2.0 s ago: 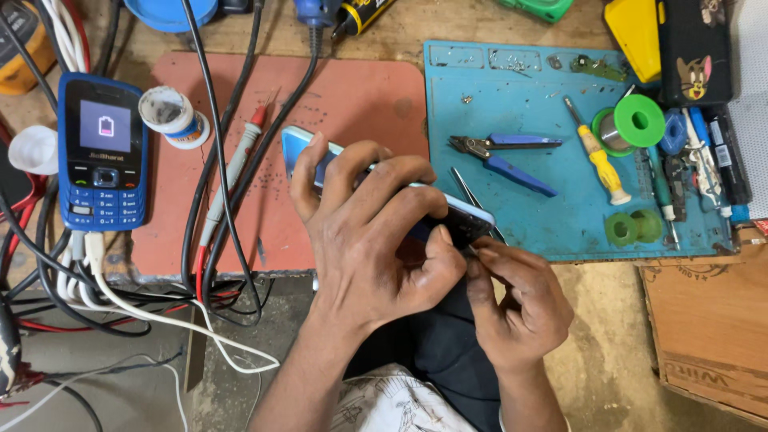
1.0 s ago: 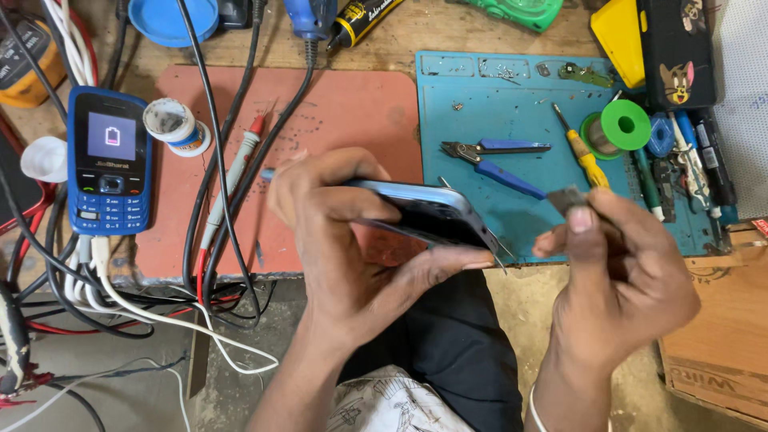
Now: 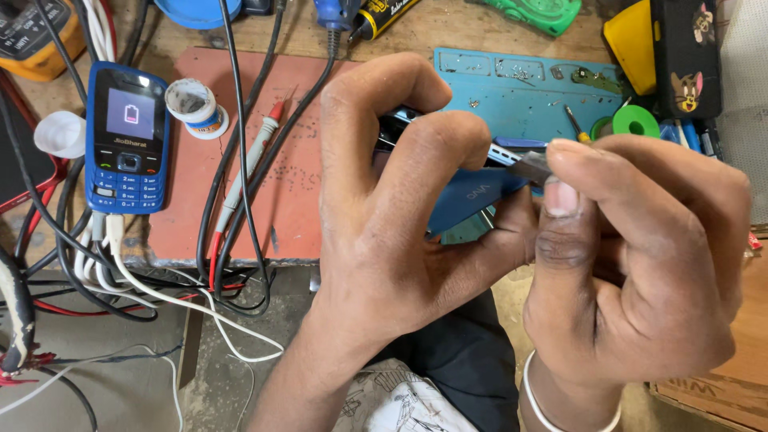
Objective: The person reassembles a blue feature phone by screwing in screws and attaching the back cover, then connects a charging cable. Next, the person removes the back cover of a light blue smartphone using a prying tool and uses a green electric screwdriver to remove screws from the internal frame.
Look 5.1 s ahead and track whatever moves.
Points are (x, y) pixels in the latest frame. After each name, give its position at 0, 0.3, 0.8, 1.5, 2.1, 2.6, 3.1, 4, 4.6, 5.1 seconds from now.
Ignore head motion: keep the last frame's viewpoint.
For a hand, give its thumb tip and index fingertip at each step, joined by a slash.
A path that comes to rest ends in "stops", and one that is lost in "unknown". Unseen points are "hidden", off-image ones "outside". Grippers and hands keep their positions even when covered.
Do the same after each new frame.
light blue smartphone: (462, 142) (464, 149) (460, 133) (432, 142) (445, 138) (429, 153) (432, 160) (474, 151) (427, 163) (406, 129)
phone back cover, blue outside and black inside: (458, 198) (458, 204) (452, 203) (385, 201) (382, 186) (367, 199) (370, 205) (419, 197) (387, 279) (381, 329)
small metal prying blade: (532, 167) (523, 170) (539, 178) (467, 224) (468, 213) (518, 198) (560, 186) (572, 196) stops
left hand: (509, 204)/(469, 158) (522, 207)/(461, 178) (503, 205)/(455, 181) (467, 192)/(414, 194) (438, 190)/(419, 176) (426, 212)/(384, 203) (431, 220)/(395, 208) (421, 159)/(430, 178) (264, 135)/(430, 160) (402, 146)/(407, 82)
right hand: (571, 192)/(577, 161) (563, 177)/(565, 159) (552, 182)/(573, 166) (461, 235)/(484, 224) (464, 228)/(489, 216) (429, 247)/(446, 236) (545, 197)/(564, 179) (411, 237)/(424, 221) (412, 260)/(425, 235) (408, 280)/(414, 277)

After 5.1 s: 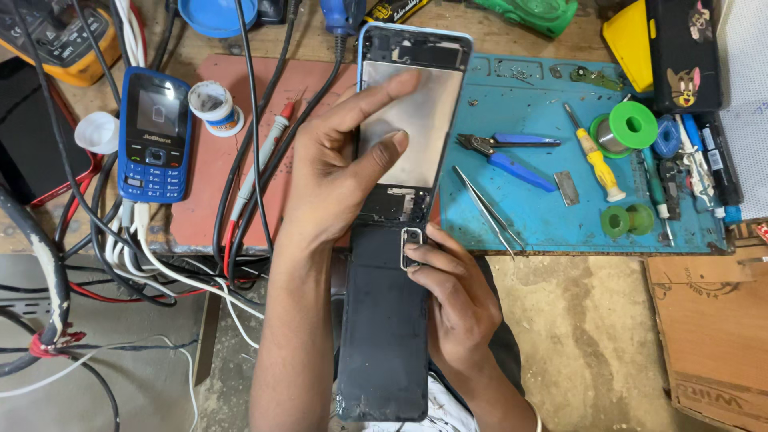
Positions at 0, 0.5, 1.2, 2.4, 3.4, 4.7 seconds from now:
light blue smartphone: (408, 126) (370, 139) (355, 172) (362, 307) (344, 108) (319, 127)
phone back cover, blue outside and black inside: (385, 322) (399, 329) (427, 346) (555, 169) stops
green electric screwdriver: (530, 12) (530, 12) (530, 12) (530, 12) (581, 15) (466, 323)
left hand: (404, 143)/(407, 82) (373, 139)/(343, 78) (331, 172)/(379, 128) (344, 290)/(340, 291) (314, 140)/(377, 103) (213, 124)/(338, 95)
right hand: (412, 273)/(416, 269) (412, 284)/(421, 286) (419, 300)/(415, 279) (565, 86)/(600, 47) (603, 7)/(582, 21) (469, 342)/(469, 298)

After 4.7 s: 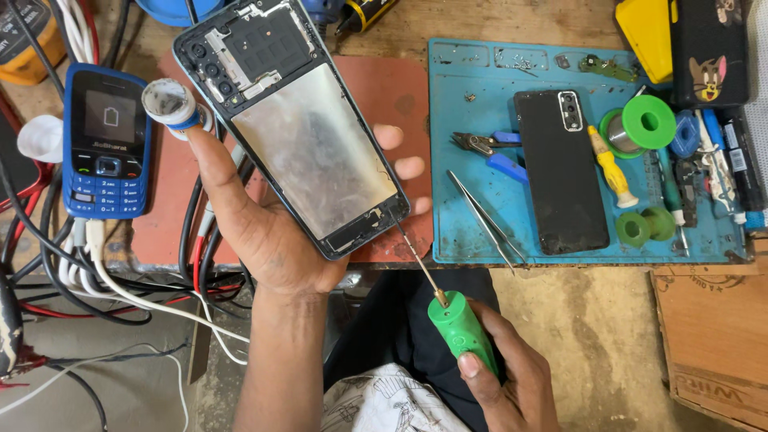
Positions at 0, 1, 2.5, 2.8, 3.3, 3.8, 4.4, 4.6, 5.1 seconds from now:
green electric screwdriver: (463, 336) (471, 332) (470, 335) (467, 334) (465, 330) (463, 327) (462, 324) stops
left hand: (174, 129)/(320, 92) (173, 136)/(317, 108) (173, 141)/(324, 112) (171, 137)/(326, 112) (170, 139)/(329, 117) (176, 136)/(328, 111) (185, 149)/(322, 116) (187, 154)/(316, 118) (182, 147)/(332, 119)
right hand: (466, 353)/(467, 303) (476, 348)/(474, 302) (473, 343)/(469, 302) (472, 341)/(466, 299) (470, 337)/(465, 297) (470, 334)/(465, 293) (469, 328)/(464, 289) stops

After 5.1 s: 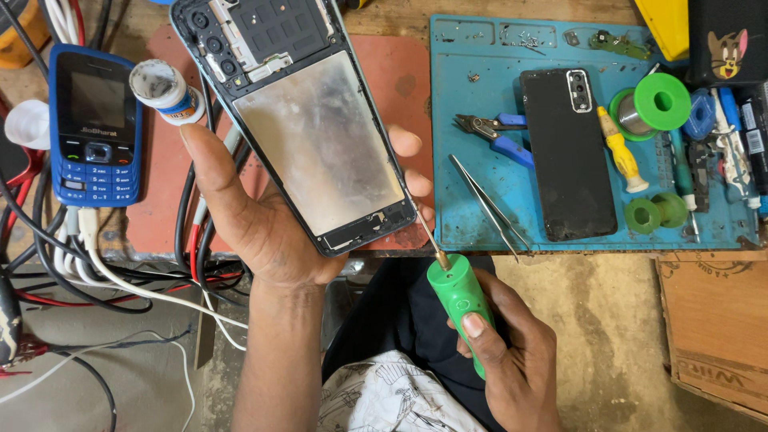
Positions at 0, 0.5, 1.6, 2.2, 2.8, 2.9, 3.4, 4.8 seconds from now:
light blue smartphone: (300, 122) (305, 124) (313, 128) (297, 127) (323, 125) (333, 132) (324, 150) (329, 153)
green electric screwdriver: (463, 307) (463, 304) (463, 299) (463, 314) (482, 307) (482, 312) (466, 306) (471, 300)
left hand: (174, 132)/(330, 102) (180, 133)/(324, 99) (171, 141)/(356, 122) (171, 151)/(336, 120) (222, 133)/(369, 109) (233, 136)/(367, 110) (173, 164)/(364, 138) (177, 173)/(364, 131)
right hand: (471, 313)/(467, 272) (472, 309)/(467, 269) (473, 305)/(466, 263) (469, 319)/(464, 277) (486, 313)/(476, 268) (486, 319)/(478, 273) (477, 313)/(469, 270) (482, 305)/(473, 261)

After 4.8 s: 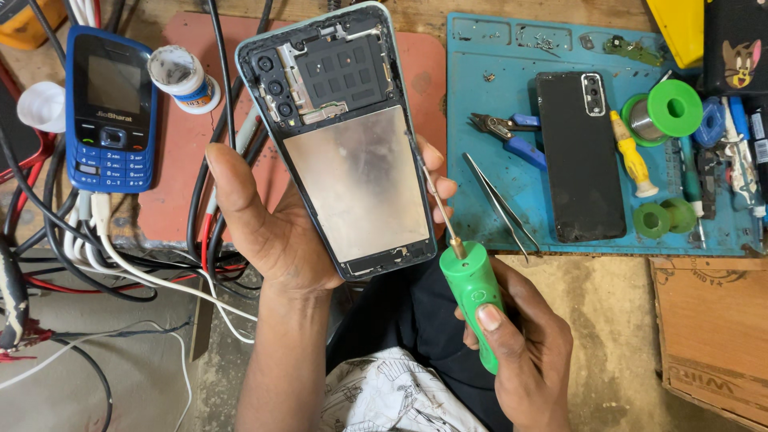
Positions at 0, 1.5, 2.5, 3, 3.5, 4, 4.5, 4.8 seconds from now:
light blue smartphone: (343, 146) (346, 156) (347, 169) (340, 200) stops
green electric screwdriver: (475, 299) (472, 289) (496, 291) (467, 297) stops
left hand: (191, 161)/(378, 126) (195, 178)/(393, 147) (245, 157)/(370, 111) (205, 160)/(385, 126) (213, 158)/(385, 138) stops
right hand: (487, 304)/(477, 260) (486, 297)/(475, 250) (507, 301)/(496, 250) (477, 310)/(469, 260) stops

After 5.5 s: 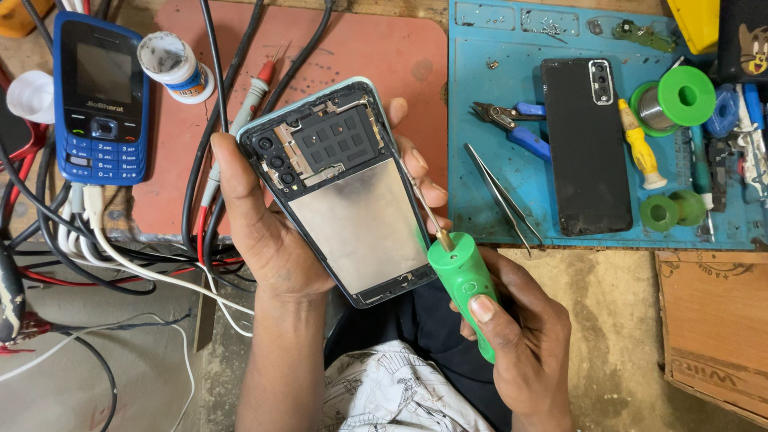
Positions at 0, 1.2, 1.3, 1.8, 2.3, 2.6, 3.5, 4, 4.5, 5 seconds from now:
light blue smartphone: (340, 193) (352, 208) (353, 209) (356, 211) (354, 212) (352, 209) (360, 217) (338, 250) stops
green electric screwdriver: (466, 288) (482, 294) (484, 293) (487, 293) (488, 294) (483, 299) (506, 296) (508, 293) (565, 280) (576, 277)
left hand: (207, 152)/(385, 128) (229, 144)/(411, 145) (231, 144)/(411, 142) (238, 141)/(418, 149) (233, 147)/(413, 151) (229, 148)/(411, 149) (243, 138)/(389, 105) (245, 132)/(430, 153) (274, 142)/(441, 182) (271, 137)/(444, 180)
right hand: (481, 295)/(469, 251) (497, 306)/(488, 261) (498, 306)/(490, 262) (499, 304)/(494, 259) (501, 306)/(495, 260) (497, 311)/(490, 266) (513, 310)/(509, 262) (514, 310)/(520, 262) (558, 295)/(577, 245) (565, 290)/(589, 240)

